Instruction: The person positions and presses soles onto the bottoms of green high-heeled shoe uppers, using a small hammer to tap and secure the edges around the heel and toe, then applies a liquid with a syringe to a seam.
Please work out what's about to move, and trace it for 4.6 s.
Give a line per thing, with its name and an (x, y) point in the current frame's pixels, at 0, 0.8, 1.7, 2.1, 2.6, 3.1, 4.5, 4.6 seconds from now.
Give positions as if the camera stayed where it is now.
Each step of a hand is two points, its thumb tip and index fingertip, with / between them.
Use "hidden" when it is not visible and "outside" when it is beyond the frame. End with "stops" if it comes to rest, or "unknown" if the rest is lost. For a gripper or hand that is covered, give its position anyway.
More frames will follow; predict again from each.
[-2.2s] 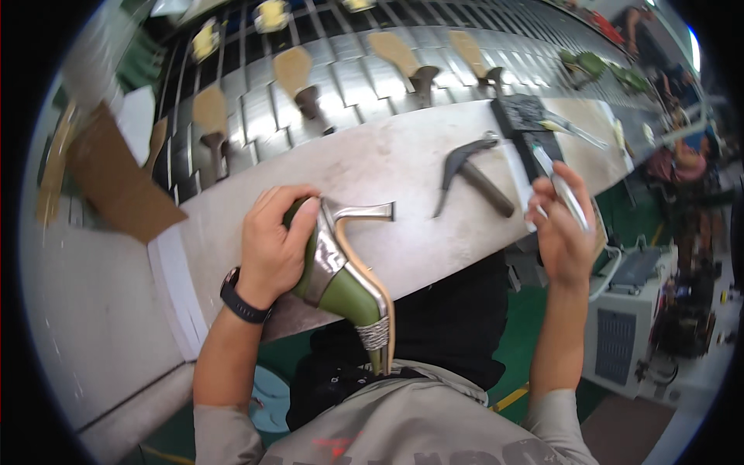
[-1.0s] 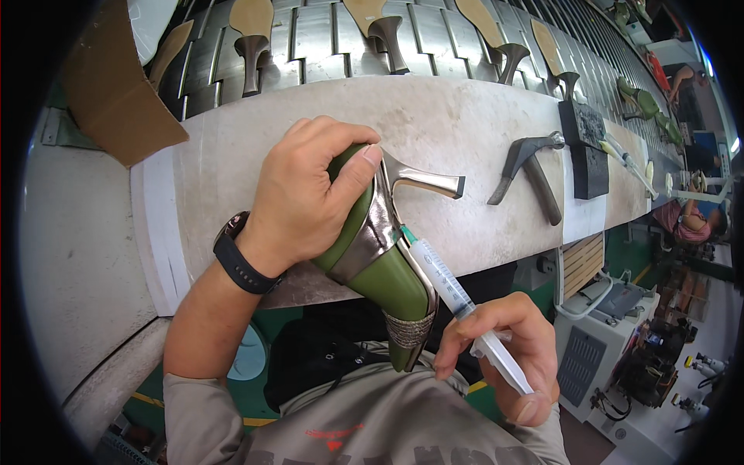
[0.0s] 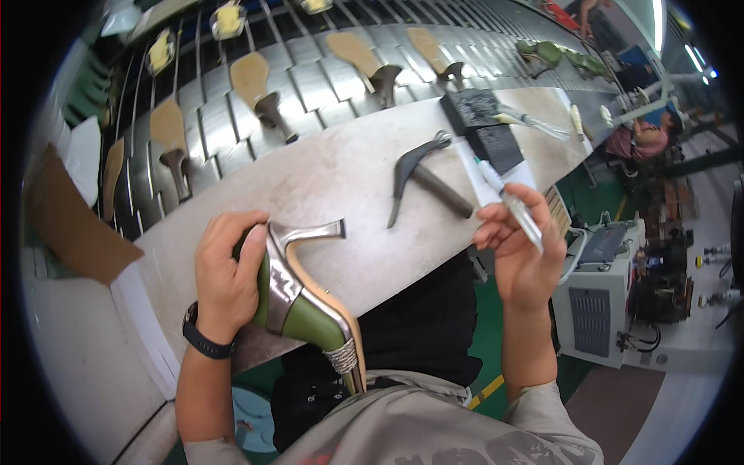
green high-heeled shoe with metallic straps: (305, 305) (257, 306) (120, 343) stops
clear syringe with green tip: (509, 203) (519, 166) stops
green shoe upper on a last: hidden outside outside outside outside (296, 118) (229, 224) (229, 225)
tan sole with metallic heel: (432, 53) (432, 53) (432, 53) (432, 53) (432, 53) (432, 53) (321, 181) (318, 181)
left hand: (259, 227)/(261, 217) (209, 363)/(212, 320) (109, 397)/(86, 375) (247, 341)/(219, 312) (271, 338)/(247, 310) (325, 198)/(313, 143) (172, 172)/(223, 144) (172, 171)/(223, 144)
right hand: (563, 217)/(514, 186) (313, 374)/(293, 298) (352, 155)/(344, 111) (392, 9)/outside outside (362, 122)/(361, 97) (362, 265)/(358, 254) (366, 263)/(365, 248)

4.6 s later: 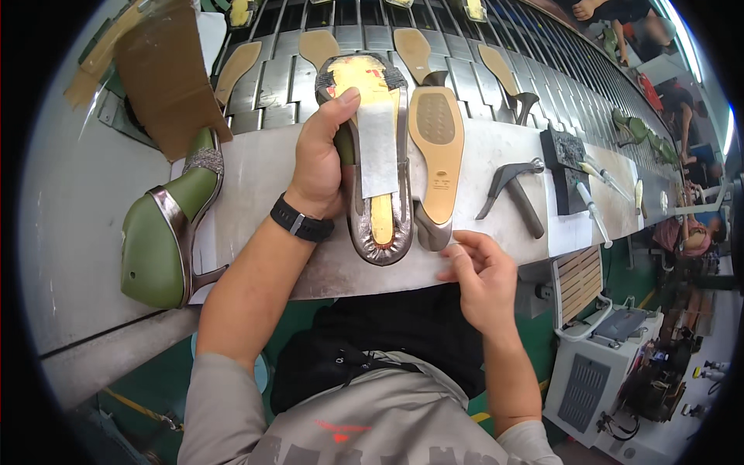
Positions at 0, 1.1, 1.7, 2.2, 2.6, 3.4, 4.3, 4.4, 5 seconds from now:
green high-heeled shoe with metallic straps: (171, 229) (171, 229) (175, 209) (166, 221) stops
green shoe upper on a last: (370, 157) (361, 192) (361, 197) (361, 197) (373, 168) (410, 235) (399, 284) (426, 284) (441, 242)
tan sole with metallic heel: (437, 160) (436, 164) (439, 166) (444, 173) (478, 282) (442, 341) (447, 371) (443, 354) (508, 260)
left hand: (345, 86)/(390, 90) (400, 151)/(377, 129) (165, 240)/(142, 222) (315, 225)/(254, 148) (395, 139)/(387, 95) (450, 270)/(466, 195) (448, 413)/(475, 272) (439, 375)/(482, 264) (499, 148)/(514, 115)
right hand: (459, 242)/(459, 230) (431, 189)/(432, 217) (442, 180)/(429, 217) (441, 211)/(449, 203) (533, 341)/(505, 303) (442, 351)/(412, 343) (443, 371)/(417, 374) (444, 366)/(419, 372) (532, 231)/(477, 224)

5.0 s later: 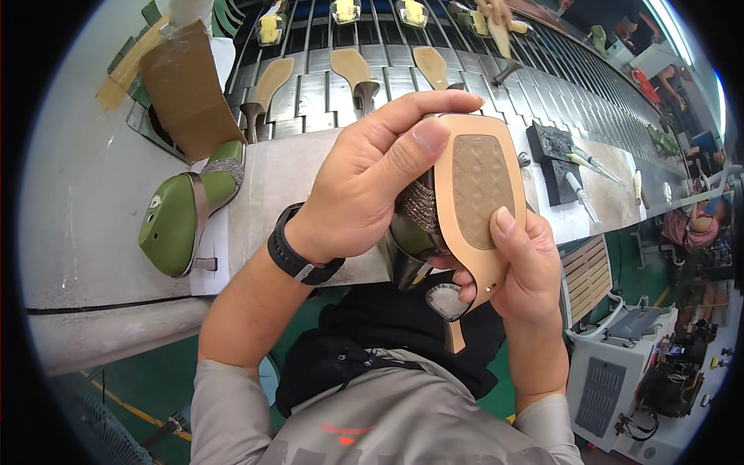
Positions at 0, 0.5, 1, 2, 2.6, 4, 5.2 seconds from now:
green shoe upper on a last: (421, 215) (407, 262) (372, 284) (327, 250) (341, 248) (384, 224) (391, 238)
tan sole with metallic heel: (477, 221) (444, 315) (391, 356) (319, 290) (341, 285) (391, 257) (415, 228)
left hand: (439, 118)/(470, 100) (398, 281)/(432, 219) (389, 313)/(344, 282) (251, 200)/(246, 189) (282, 198)/(273, 182) (344, 139)/(408, 185) (401, 123)/(422, 146)
right hand: (502, 199)/(455, 201) (454, 324)/(427, 334) (374, 369)/(379, 353) (364, 297)/(372, 287) (378, 280)/(402, 257) (404, 250)/(411, 222) (409, 196)/(425, 200)

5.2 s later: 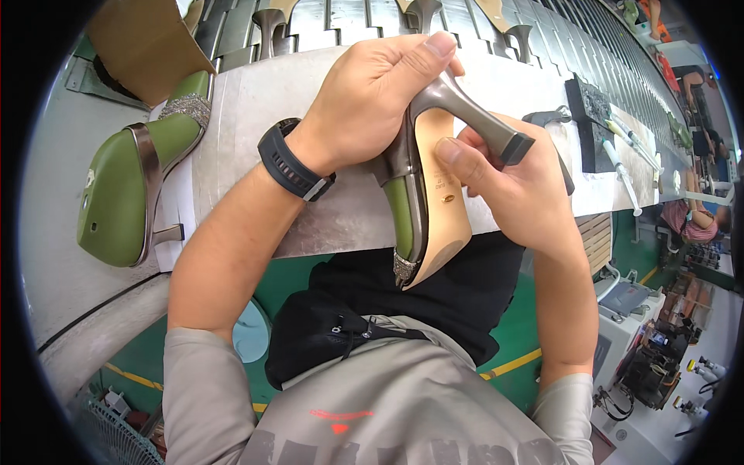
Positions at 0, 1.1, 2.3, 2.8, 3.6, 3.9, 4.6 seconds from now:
green shoe upper on a last: (403, 192) (408, 193) (412, 194) (410, 181) (413, 161) (411, 164) (419, 160)
tan sole with metallic heel: (443, 186) (447, 192) (449, 184) (418, 171) (419, 204) (426, 207) (427, 203)
left hand: (440, 39)/(458, 76) (450, 40)/(464, 80) (444, 38)/(465, 79) (391, 152)/(358, 77) (401, 248)/(391, 169) (401, 247)/(391, 181) (396, 239)/(412, 157)
right hand: (439, 142)/(455, 148) (419, 154)/(464, 164) (431, 216)/(451, 131) (418, 176)/(439, 118) (402, 216)/(428, 126) (404, 210)/(428, 134) (424, 208)/(430, 124)

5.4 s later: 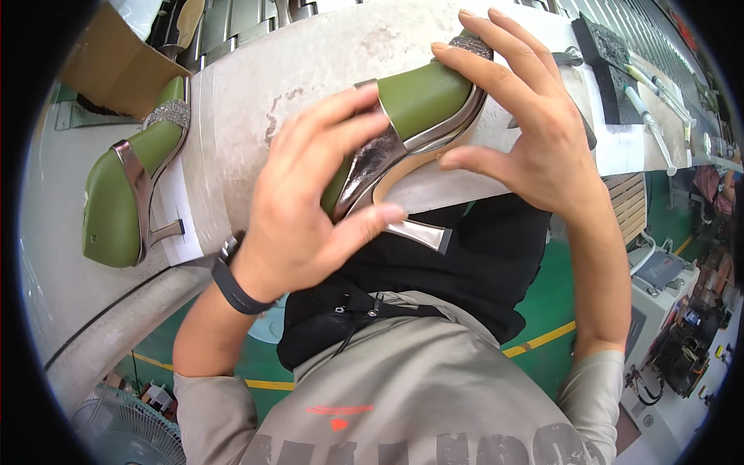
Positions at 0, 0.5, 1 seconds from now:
green shoe upper on a last: (401, 122) (406, 110) (431, 110)
tan sole with metallic heel: (421, 163) (423, 150) (448, 143)
small dark cobbler's hammer: (572, 84) (572, 84) (551, 132)
left hand: (395, 209)/(383, 101) (407, 146)/(401, 63) (452, 141)/(465, 18)
right hand: (447, 153)/(443, 57) (459, 110)/(460, 35) (537, 95)/(540, 62)

